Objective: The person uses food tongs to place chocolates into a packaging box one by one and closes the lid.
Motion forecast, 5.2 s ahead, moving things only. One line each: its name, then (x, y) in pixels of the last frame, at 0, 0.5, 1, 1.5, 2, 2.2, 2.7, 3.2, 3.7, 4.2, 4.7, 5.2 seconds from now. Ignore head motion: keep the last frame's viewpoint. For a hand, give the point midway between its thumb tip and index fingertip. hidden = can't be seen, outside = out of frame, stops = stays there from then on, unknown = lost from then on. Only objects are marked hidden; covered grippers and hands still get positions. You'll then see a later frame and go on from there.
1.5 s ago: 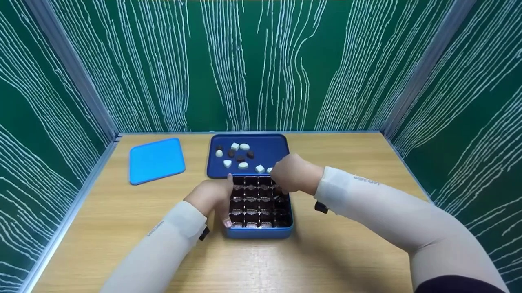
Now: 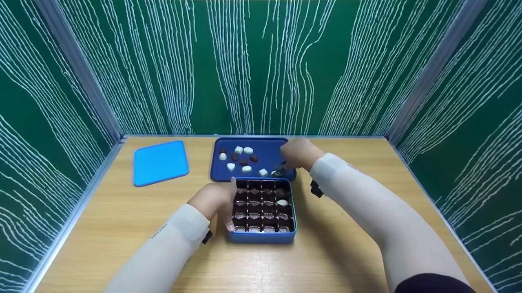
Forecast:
small food tongs: (281, 168) (282, 164) (275, 184) (273, 195) (269, 199) (269, 200) (271, 165) (269, 167) (267, 169) (273, 161) (275, 162) (278, 165)
oval white chocolate: (275, 173) (276, 168) (268, 191) (268, 199) stops
right hand: (300, 165) (302, 160) (296, 179) (291, 184) (280, 184) (281, 185) (292, 161) (286, 163) (283, 165) (294, 155) (294, 159) (295, 161)

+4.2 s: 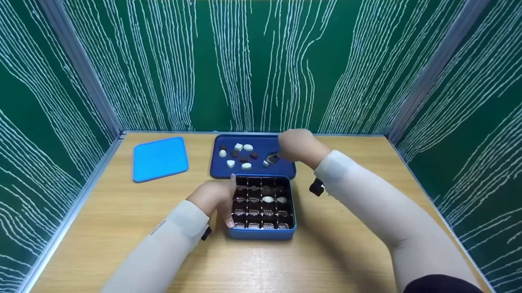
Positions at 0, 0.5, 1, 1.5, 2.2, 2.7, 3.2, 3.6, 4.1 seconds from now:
small food tongs: (273, 158) (275, 159) (278, 162) (278, 162) (279, 161) (278, 163) (280, 164) (276, 158) (264, 181)
square white chocolate: (266, 163) (267, 163) (271, 162) (271, 164) (271, 167) (272, 166) (274, 166) (268, 161) (255, 186)
right hand: (294, 153) (294, 156) (295, 158) (297, 152) (297, 155) (299, 156) (299, 158) (298, 155) (287, 177)

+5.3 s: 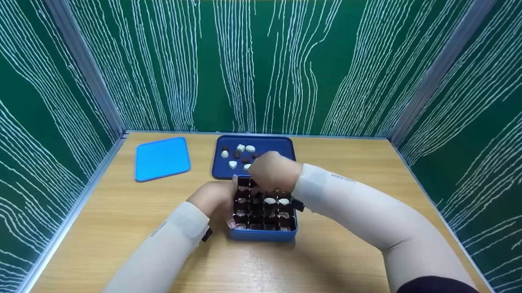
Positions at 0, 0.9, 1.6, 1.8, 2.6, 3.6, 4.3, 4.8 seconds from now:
small food tongs: (259, 195) (263, 144) (257, 144) (258, 147) (288, 157) (291, 161) (266, 171) (248, 186)
oval white chocolate: (250, 149) (250, 149) (249, 147) (249, 147) (280, 160) (284, 164) (255, 176) (240, 193)
right hand: (275, 184) (281, 148) (276, 148) (277, 148) (303, 152) (304, 159) (287, 170) (270, 182)

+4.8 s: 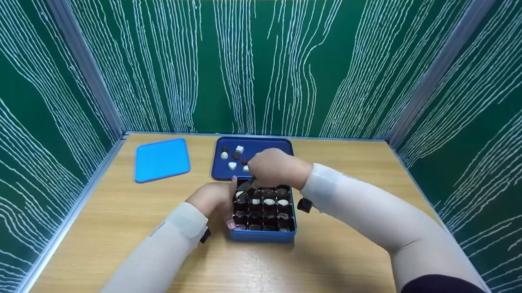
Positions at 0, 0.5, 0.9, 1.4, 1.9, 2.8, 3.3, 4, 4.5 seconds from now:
small food tongs: (247, 186) (246, 192) (244, 192) (248, 184) (268, 155) (270, 160) (279, 162) (282, 164) (286, 163)
dark chocolate: (260, 161) (260, 161) (260, 161) (260, 161) (260, 161) (262, 162) (272, 166) (274, 169) (277, 173)
right hand: (269, 183) (263, 183) (258, 185) (264, 178) (288, 154) (289, 158) (294, 159) (297, 162) (303, 161)

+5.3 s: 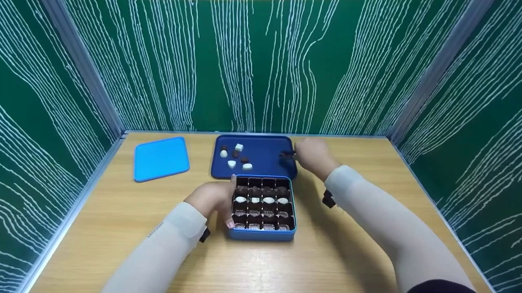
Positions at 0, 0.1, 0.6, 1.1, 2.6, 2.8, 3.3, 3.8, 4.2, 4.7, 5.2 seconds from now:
small food tongs: (289, 155) (287, 157) (291, 158) (287, 161) (294, 165) (289, 163) (293, 155) (287, 162) stops
right hand: (309, 158) (310, 157) (308, 163) (305, 163) (313, 166) (309, 166) (310, 161) (303, 164) stops

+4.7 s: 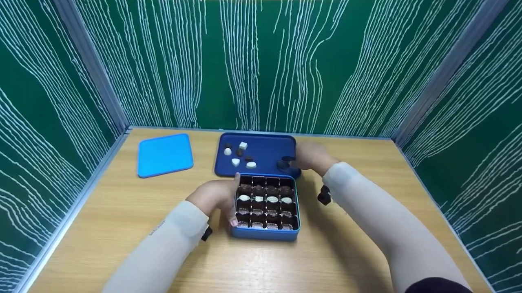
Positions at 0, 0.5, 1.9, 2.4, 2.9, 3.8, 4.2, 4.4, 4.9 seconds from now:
small food tongs: (290, 163) (291, 161) (292, 165) (292, 161) (291, 166) (299, 157) (301, 197) (297, 200) (291, 202)
dark chocolate: (281, 165) (283, 166) (285, 168) (284, 167) (283, 167) (290, 160) (292, 202) (287, 204) hidden
right hand: (301, 161) (304, 163) (306, 166) (307, 163) (306, 166) (321, 161) (328, 193) (322, 197) (311, 199)

